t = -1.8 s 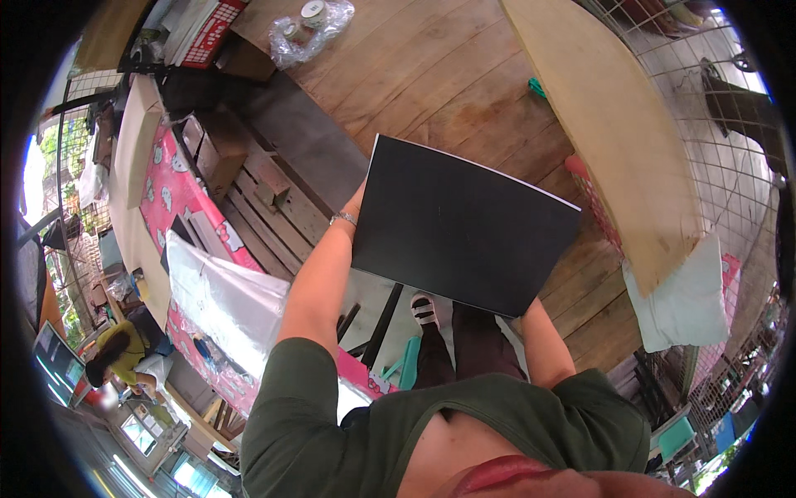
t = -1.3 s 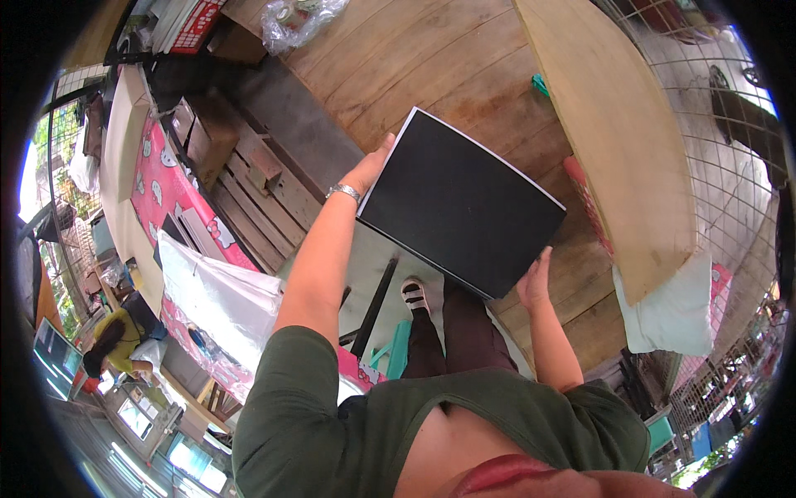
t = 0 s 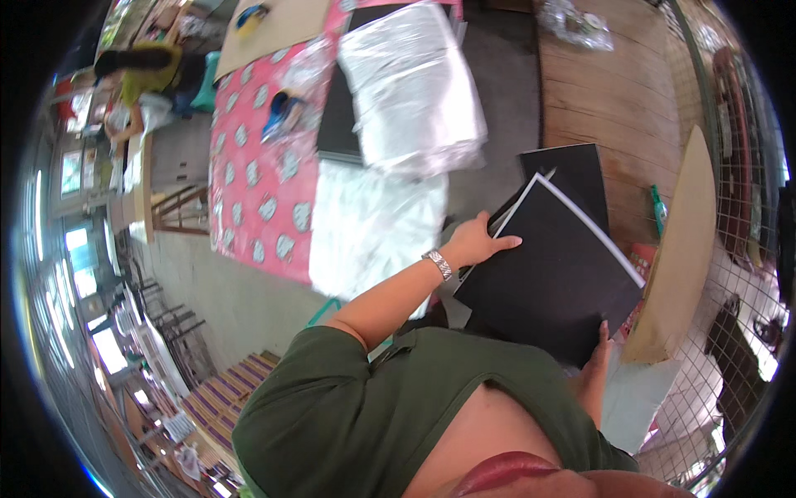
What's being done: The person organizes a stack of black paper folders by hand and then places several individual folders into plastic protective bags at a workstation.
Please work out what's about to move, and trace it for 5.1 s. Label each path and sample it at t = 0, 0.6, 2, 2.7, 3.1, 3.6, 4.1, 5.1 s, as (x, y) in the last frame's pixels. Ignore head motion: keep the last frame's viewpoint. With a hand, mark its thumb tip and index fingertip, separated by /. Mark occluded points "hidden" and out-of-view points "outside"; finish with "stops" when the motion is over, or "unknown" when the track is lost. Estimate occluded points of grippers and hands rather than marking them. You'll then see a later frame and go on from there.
thick stack of black folders: (550, 274) (273, 263) (283, 241) (267, 248) (267, 253) (267, 250) (216, 230) (213, 243)
left hand: (517, 244)/(483, 219) (240, 290)/(251, 285) (252, 266)/(262, 270) (245, 270)/(262, 265) (229, 273)/(254, 265) (239, 269)/(249, 265) (197, 267)/(193, 254) (184, 266)/(180, 244)
right hand: (605, 322)/(599, 324) (299, 245)/(320, 225) (318, 204)/(330, 194) (257, 252)/(268, 233) (272, 201)/(263, 189) (270, 212)/(296, 201) (237, 225)/(251, 181) (249, 244)/(247, 199)

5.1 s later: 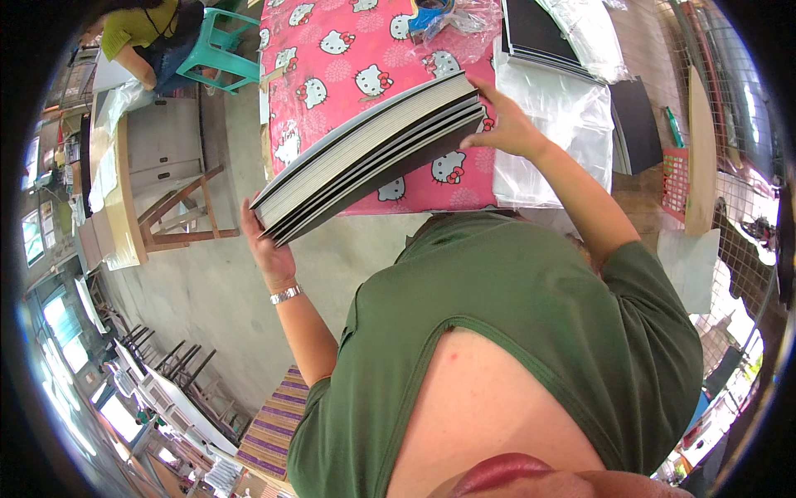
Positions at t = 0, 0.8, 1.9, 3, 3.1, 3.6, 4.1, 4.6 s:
thick stack of black folders: (367, 159) (388, 167) (392, 171) (386, 179) (389, 175) (379, 171) (372, 155) (376, 157)
thin bunch of black folders: hidden hidden (533, 19) (373, 154) hidden hidden hidden hidden
left hand: (277, 229)/(251, 200) (339, 218)/(273, 174) (382, 203)/(358, 160) (392, 203)/(342, 158) (394, 210)/(347, 152) (373, 216)/(326, 158) (310, 231)/(294, 209) (294, 230)/(279, 199)
right hand: (460, 144)/(460, 80) (466, 155)/(458, 102) (518, 39)/(504, 20) (471, 116)/(437, 87) (505, 107)/(457, 83) (464, 162)/(456, 83) (457, 144)/(460, 73) (465, 165)/(469, 92)

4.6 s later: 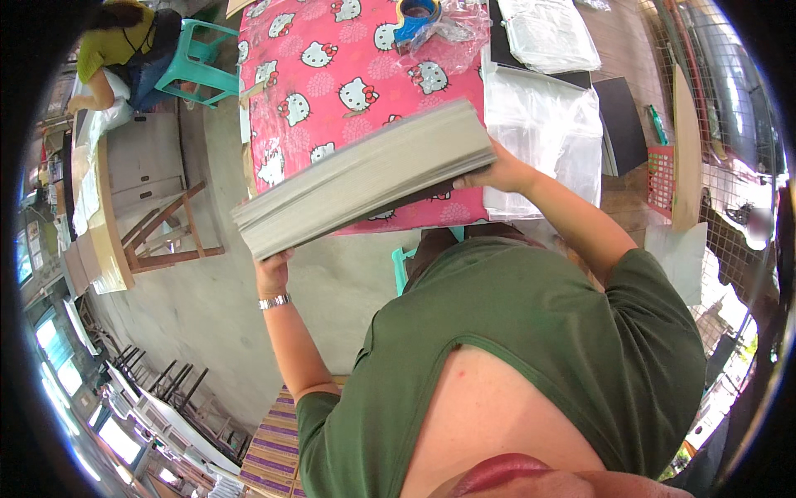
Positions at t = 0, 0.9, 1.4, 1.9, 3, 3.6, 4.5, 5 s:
thick stack of black folders: (367, 178) (377, 203) (393, 194) (395, 194) (398, 193) (398, 196) (394, 194) (389, 187)
left hand: (285, 255)/(267, 222) (314, 300)/(236, 240) (404, 230)/(393, 152) (404, 234)/(413, 166) (405, 237)/(413, 169) (406, 242)/(414, 171) (402, 232)/(409, 162) (403, 213)/(431, 161)
right hand: (459, 184)/(461, 107) (465, 195)/(465, 119) (486, 198)/(484, 130) (487, 197)/(481, 141) (485, 204)/(486, 144) (493, 209)/(483, 155) (496, 191)/(488, 162) (496, 171)/(490, 158)

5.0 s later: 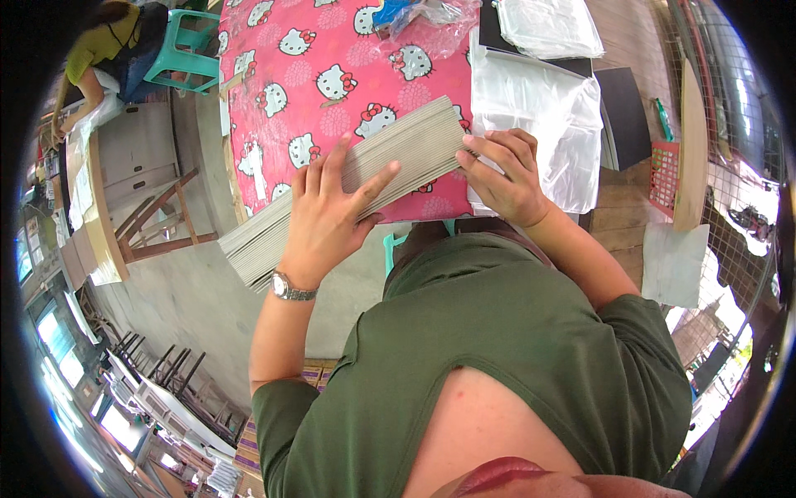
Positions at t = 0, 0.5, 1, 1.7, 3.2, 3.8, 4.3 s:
thick stack of black folders: (351, 189) (358, 203) stops
left hand: (370, 214)/(394, 161) (375, 224)/(416, 190) (376, 225)/(413, 188) (376, 226)/(410, 185) (382, 235)/(409, 181) (379, 236)/(406, 176) (379, 237)/(402, 175)
right hand: (471, 169)/(463, 156) (478, 182)/(468, 168) (481, 186)/(474, 170) (476, 191)/(486, 172) (483, 176)/(471, 165) (474, 159)/(465, 150) (482, 165)/(472, 155)

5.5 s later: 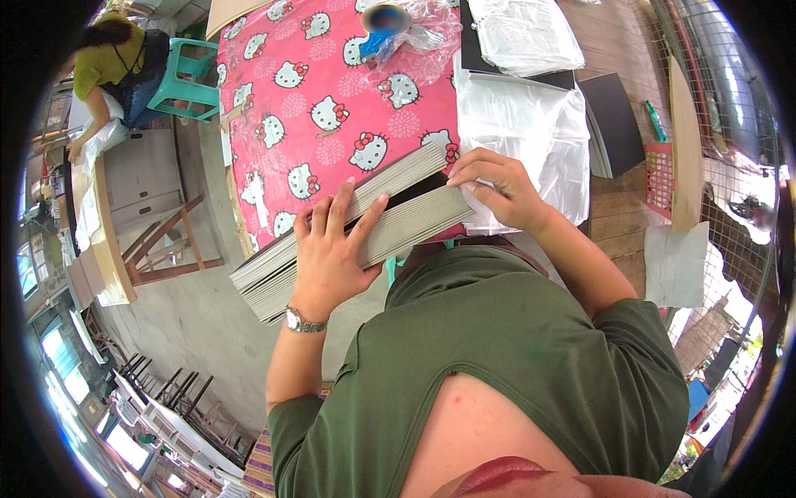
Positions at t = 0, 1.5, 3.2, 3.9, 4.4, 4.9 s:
thick stack of black folders: (356, 227) (358, 226) (359, 225) (355, 229) (367, 239) (397, 213)
thin bunch of black folders: hidden hidden (343, 210) (346, 207) (331, 185) (505, 23)
left hand: (374, 263)/(384, 198) (375, 264)/(378, 194) (377, 265)/(383, 199) (377, 262)/(380, 195) (378, 261)/(382, 199) (363, 266)/(352, 199)
right hand: (470, 189)/(456, 182) (459, 173)/(459, 148) (445, 162)/(430, 137) (442, 166)/(430, 146) (408, 150)/(394, 131) (661, 73)/(652, 73)

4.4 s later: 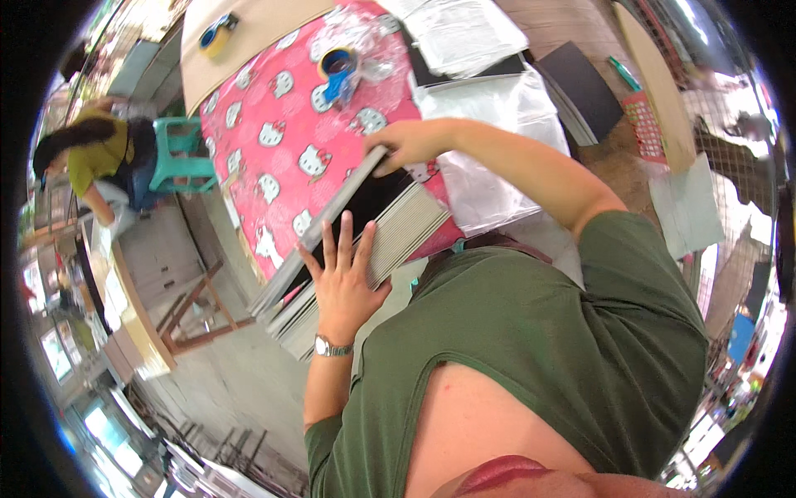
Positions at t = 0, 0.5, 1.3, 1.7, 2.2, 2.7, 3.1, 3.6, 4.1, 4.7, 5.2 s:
thick stack of black folders: (367, 261) (390, 233) (385, 227) (375, 247) (355, 262) (357, 261) (357, 260) (358, 259) (359, 254) stops
thin bunch of black folders: (333, 224) (438, 33) (587, 81) hidden hidden hidden hidden hidden hidden hidden hidden
left hand: (384, 279)/(370, 223) (372, 287)/(345, 230) (360, 281)/(334, 238) (375, 273)/(347, 232) (388, 264)/(357, 216) (392, 266)/(396, 223) (392, 266)/(400, 225) stops
right hand: (383, 175)/(368, 162) (583, 22)/(579, 25) (651, 105)/(667, 110) (513, 158)/(511, 138) (449, 212)/(433, 209) (448, 217)/(437, 213) (451, 220)/(439, 214) (452, 221)/(442, 215) (455, 214)/(447, 189) (448, 203)/(436, 191) (450, 206)/(444, 192)

